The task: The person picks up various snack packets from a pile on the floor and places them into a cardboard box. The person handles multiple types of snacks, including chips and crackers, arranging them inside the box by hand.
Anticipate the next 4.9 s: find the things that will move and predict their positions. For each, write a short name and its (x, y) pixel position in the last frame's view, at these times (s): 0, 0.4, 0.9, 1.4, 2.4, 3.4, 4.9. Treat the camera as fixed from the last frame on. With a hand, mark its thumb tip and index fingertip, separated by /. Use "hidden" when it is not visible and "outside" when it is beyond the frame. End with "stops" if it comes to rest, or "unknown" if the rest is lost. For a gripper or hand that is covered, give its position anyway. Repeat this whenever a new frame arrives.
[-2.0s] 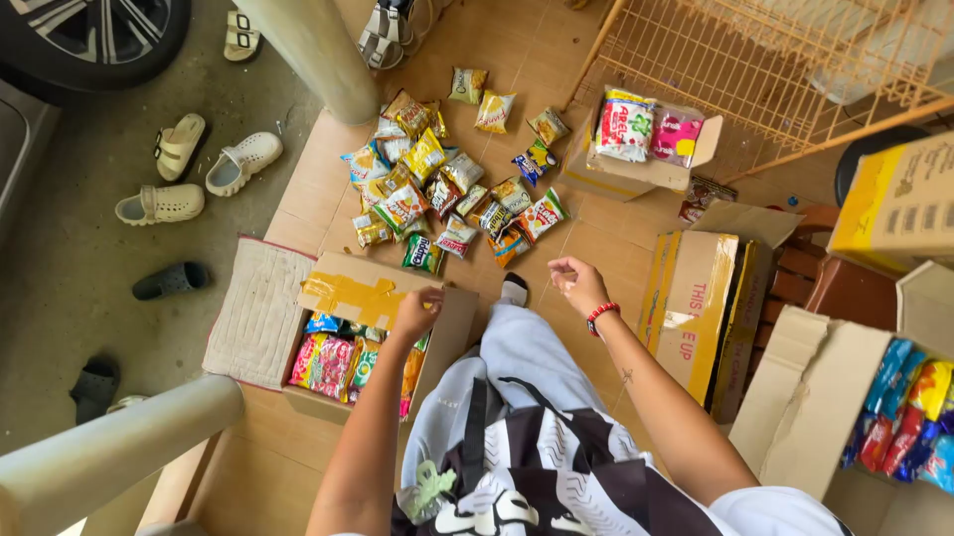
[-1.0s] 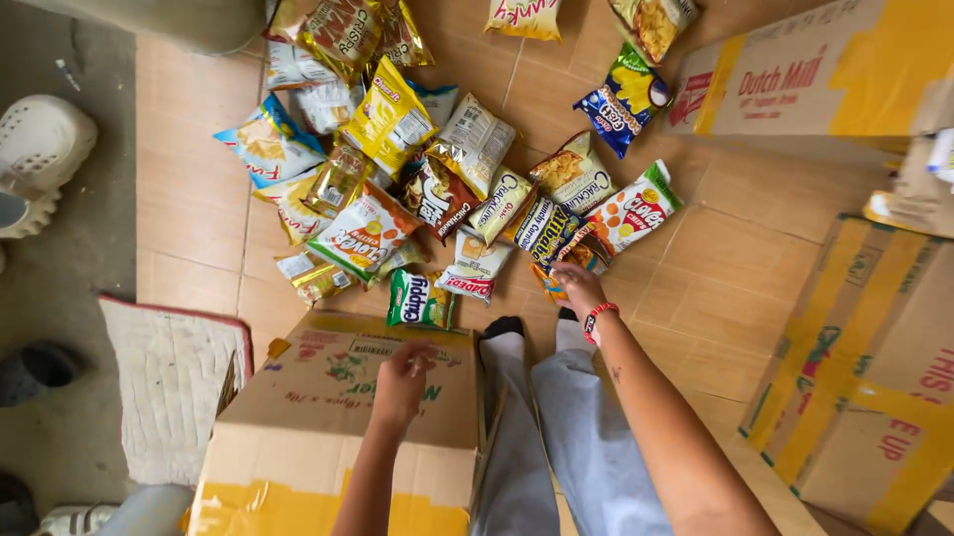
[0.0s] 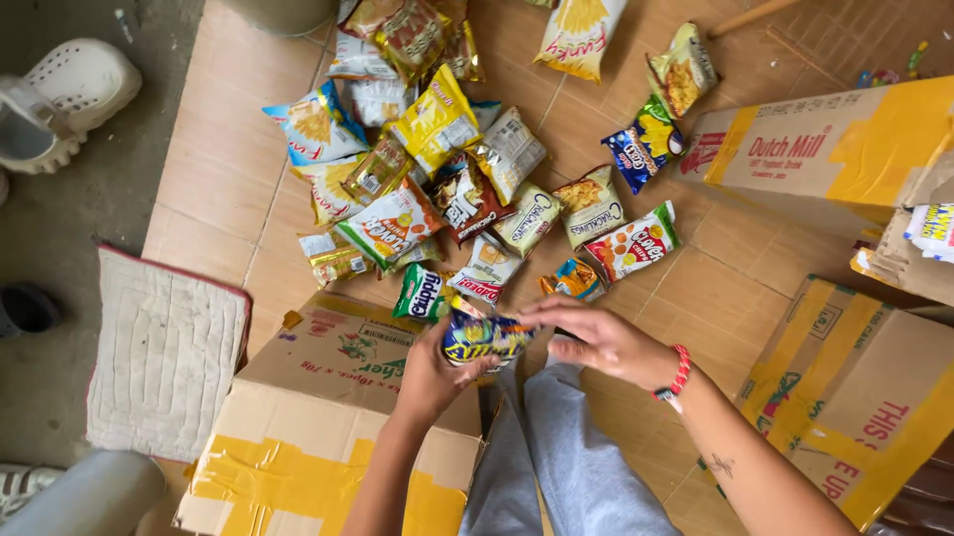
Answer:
Alibaba corn chips bag: (480, 337) (412, 349) (396, 351) (396, 325) (618, 494) outside outside
green, white and red Clover chips bag: (632, 243) (632, 243) (632, 243) (632, 243) (670, 389) outside outside
small orange and blue snack packet: (574, 280) (560, 257) (534, 256) (590, 249) stops
left hand: (497, 362)/(471, 325) (399, 331)/(395, 332) (378, 316)/(381, 319) (387, 288)/(389, 291) outside unknown
right hand: (544, 359)/(518, 329) (547, 267)/(539, 261) (537, 260)/(544, 255) (564, 261)/(558, 252) outside unknown

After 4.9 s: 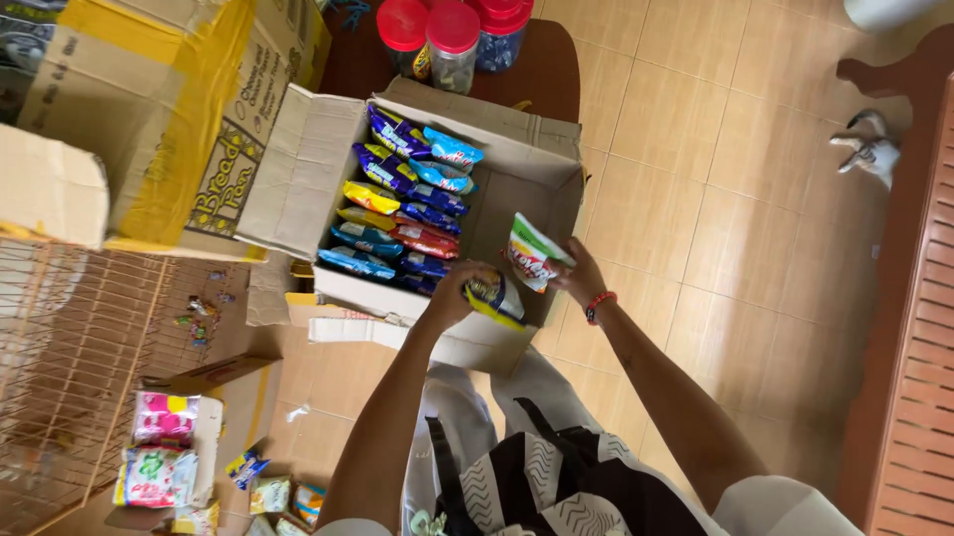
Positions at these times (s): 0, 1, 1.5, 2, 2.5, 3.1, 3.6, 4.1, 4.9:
green, white and red Clover chips bag: (535, 253) (467, 248) (477, 244) (483, 290) stops
left hand: (485, 299)/(486, 280) (461, 310)/(454, 280) (470, 306)/(459, 275) (449, 365)/(431, 344) outside outside outside outside outside
right hand: (546, 263)/(558, 255) (488, 270)/(473, 247) (499, 265)/(490, 241) (471, 263)/(471, 266) (338, 482)/(338, 488) outside outside outside outside

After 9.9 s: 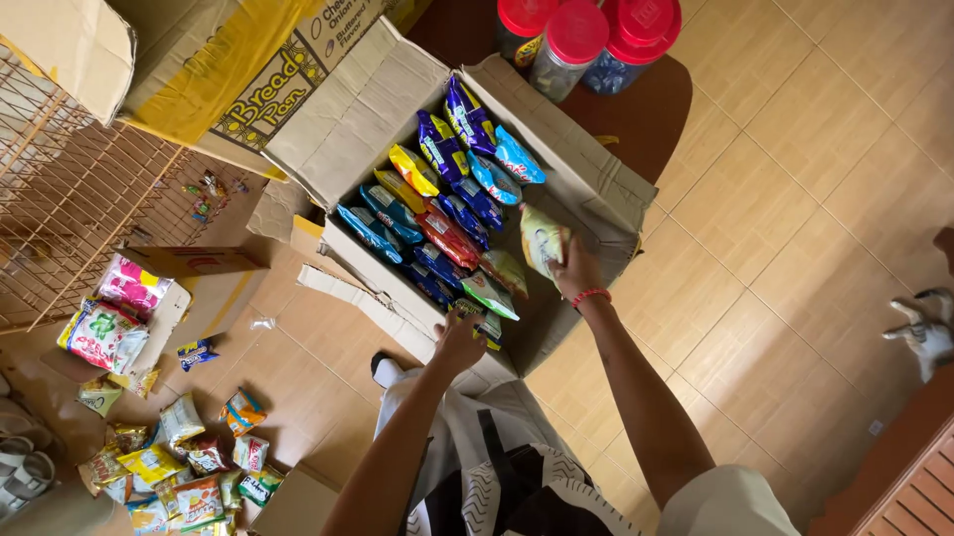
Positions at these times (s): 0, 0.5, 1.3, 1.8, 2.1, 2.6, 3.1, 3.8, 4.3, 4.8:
cream Cracklings bag: (543, 243) (509, 258) (520, 252) (519, 290) stops
cream Cracklings bag: (100, 395) (100, 395) (100, 395) (100, 395) (100, 395) (100, 395) (100, 395) (100, 395) (84, 501) (63, 528)
left hand: (485, 339)/(485, 317) (483, 356)/(481, 330) (482, 356)/(485, 327) (397, 394)/(396, 367) (280, 482)/(277, 454) outside outside outside outside outside
right hand: (551, 261)/(572, 230) (523, 263)/(513, 240) (512, 260)/(529, 223) (467, 337)/(466, 321) (310, 446)/(307, 438) outside outside (83, 488)/(76, 484) (42, 512)/(51, 508) (96, 448)/(100, 452)

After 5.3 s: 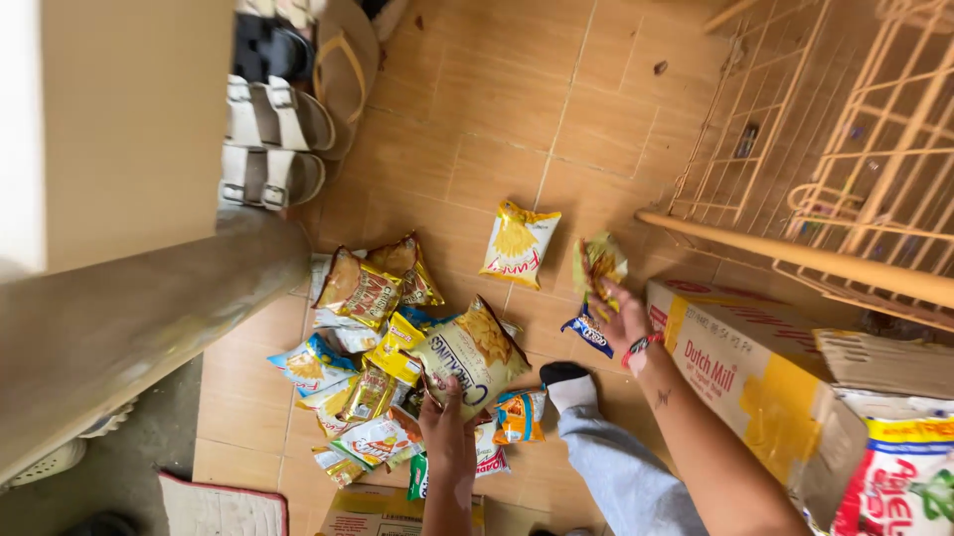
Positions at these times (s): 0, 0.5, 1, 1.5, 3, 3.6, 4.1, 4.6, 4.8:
cream Cracklings bag: (471, 359) outside outside outside outside outside outside outside outside
cream Cracklings bag: (599, 272) (664, 534) outside hidden outside outside outside outside outside
left hand: (448, 379)/(454, 372) outside outside unknown
right hand: (617, 286)/(604, 278) outside outside unknown

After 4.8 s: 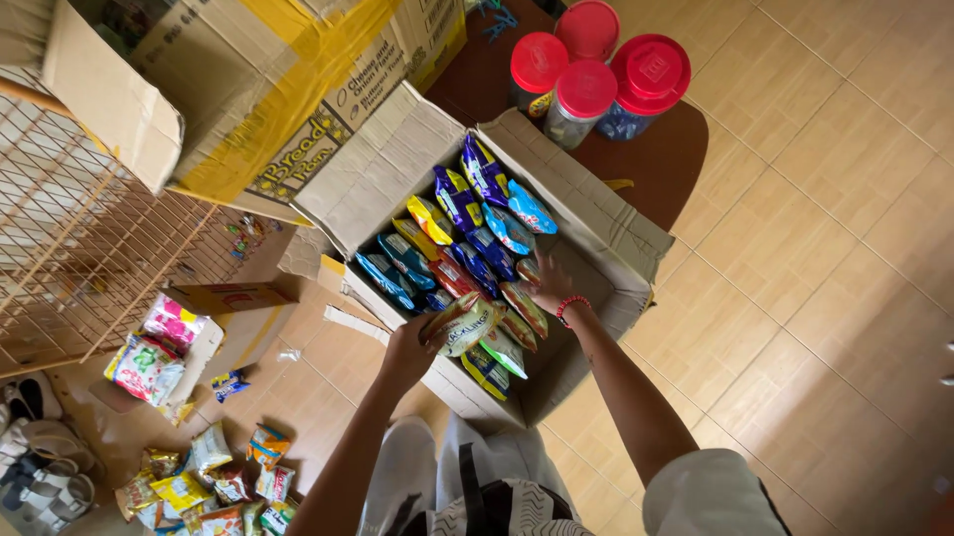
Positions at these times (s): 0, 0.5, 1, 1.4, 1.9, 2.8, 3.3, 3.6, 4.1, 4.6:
cream Cracklings bag: (464, 325) (524, 298) (535, 276) (552, 288) stops
cream Cracklings bag: (529, 271) (564, 258) (564, 258) (563, 247) (551, 263) (568, 267) (568, 267) (568, 267) (568, 267) hidden
left hand: (446, 334)/(441, 316) (504, 323)/(501, 287) (488, 333)/(489, 310) (480, 330)/(484, 312) (482, 361)/(471, 332) (495, 367)/(490, 343) (497, 369)/(495, 350) (487, 374)/(490, 355) (400, 426)/(405, 407) outside
right hand: (520, 287)/(538, 248) (534, 310)/(529, 283) (535, 287)/(545, 268) (559, 258)/(586, 234) (550, 267)/(556, 253) (577, 264)/(592, 259) (587, 259)/(589, 267) (582, 278)/(594, 262) (447, 391)/(445, 371) outside

